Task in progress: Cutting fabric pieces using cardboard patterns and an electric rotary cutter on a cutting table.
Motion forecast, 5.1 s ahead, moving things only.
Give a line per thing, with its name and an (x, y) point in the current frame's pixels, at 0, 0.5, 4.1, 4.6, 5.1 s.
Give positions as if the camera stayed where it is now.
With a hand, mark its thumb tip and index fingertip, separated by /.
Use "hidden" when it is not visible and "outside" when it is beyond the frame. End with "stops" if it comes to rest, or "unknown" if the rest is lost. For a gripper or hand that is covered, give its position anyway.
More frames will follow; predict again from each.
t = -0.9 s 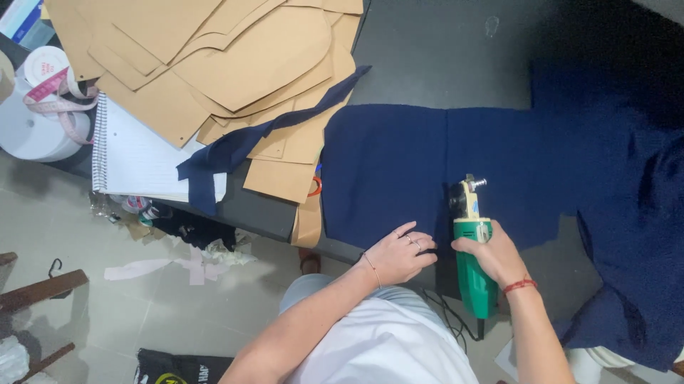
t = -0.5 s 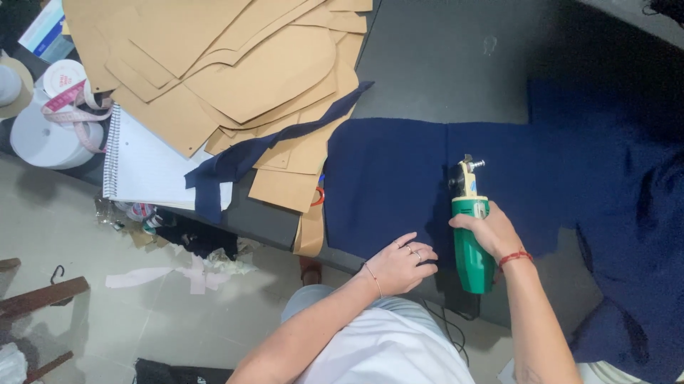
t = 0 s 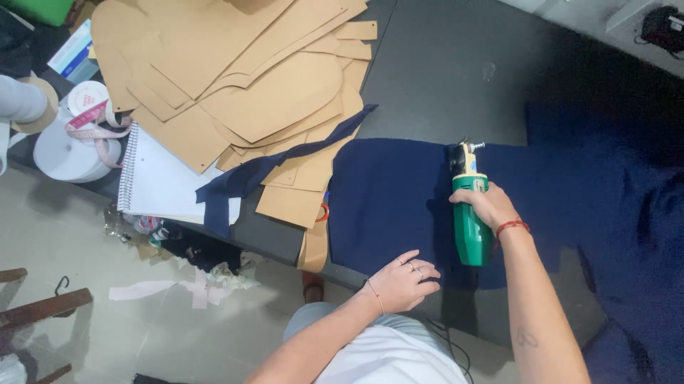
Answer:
green electric rotary cutter: (471, 208) (500, 218) hidden hidden hidden
folded navy fabric piece with white label: hidden hidden outside outside (422, 4)
left hand: (428, 289)/(436, 286) (365, 252)/(361, 236) outside outside outside
right hand: (445, 203)/(468, 195) (484, 211)/(497, 189) unknown

